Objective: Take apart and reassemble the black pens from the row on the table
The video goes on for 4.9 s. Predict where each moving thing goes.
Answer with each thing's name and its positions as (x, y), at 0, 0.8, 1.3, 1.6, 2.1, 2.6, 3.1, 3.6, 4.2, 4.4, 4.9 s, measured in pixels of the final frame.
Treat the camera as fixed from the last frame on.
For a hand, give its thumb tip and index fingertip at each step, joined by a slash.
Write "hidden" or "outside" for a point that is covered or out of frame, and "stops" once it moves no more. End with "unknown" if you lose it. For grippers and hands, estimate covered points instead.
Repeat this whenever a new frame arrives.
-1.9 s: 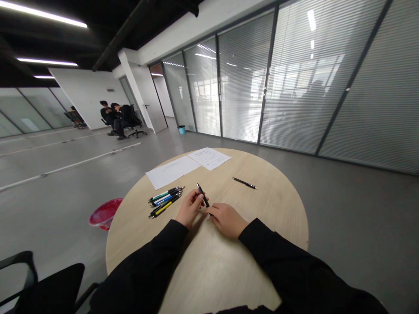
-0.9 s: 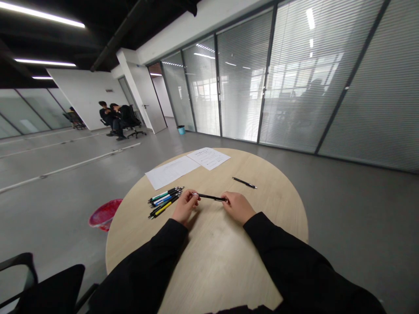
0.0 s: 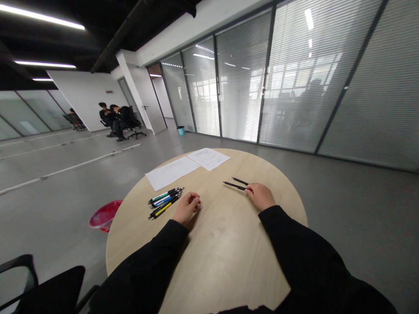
left hand: (201, 198)/(199, 199) (202, 199)/(200, 200) (203, 199)/(201, 201) (203, 199)/(201, 201) (204, 199)/(201, 201) (204, 200)/(201, 202) (203, 200)/(201, 202) (206, 207)/(206, 208) (184, 201)/(185, 200) (175, 198)/(176, 197) (173, 199)/(173, 199)
right hand: (246, 190)/(247, 193) (252, 190)/(255, 193) (253, 190)/(256, 192) (253, 189)/(256, 192) (257, 191)/(257, 193) (257, 189)/(258, 193) (259, 190)/(258, 193) (249, 191)/(249, 194) (234, 206)/(233, 208) stops

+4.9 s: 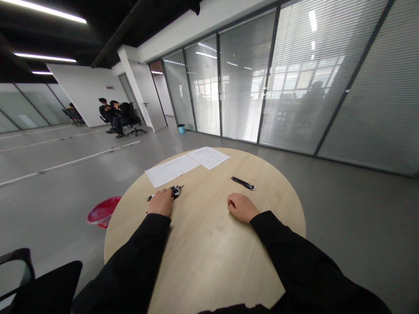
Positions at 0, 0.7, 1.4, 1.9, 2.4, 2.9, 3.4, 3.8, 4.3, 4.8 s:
black pen: hidden (186, 192) (209, 199) (211, 196) stops
left hand: (172, 197)/(172, 196) (189, 193)/(192, 191) (204, 201)/(203, 200) (200, 199)/(199, 199) stops
right hand: (232, 205)/(231, 207) (227, 206)/(222, 206) (215, 201)/(214, 201) (223, 196)/(221, 196) (227, 194)/(223, 193) (228, 194)/(226, 193) stops

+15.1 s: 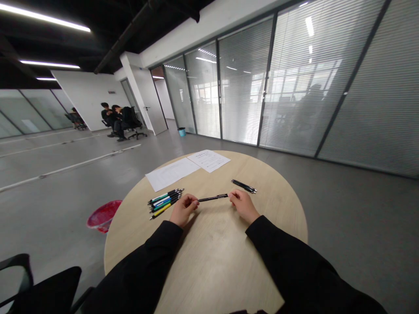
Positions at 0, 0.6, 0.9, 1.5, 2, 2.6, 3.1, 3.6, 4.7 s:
left hand: (199, 202)/(197, 203) (200, 202)/(197, 203) (200, 202)/(197, 203) (201, 204)/(199, 204) (202, 204)/(201, 204) (202, 205)/(201, 206) (202, 205)/(201, 210) (202, 204)/(200, 211) (201, 201)/(196, 213)

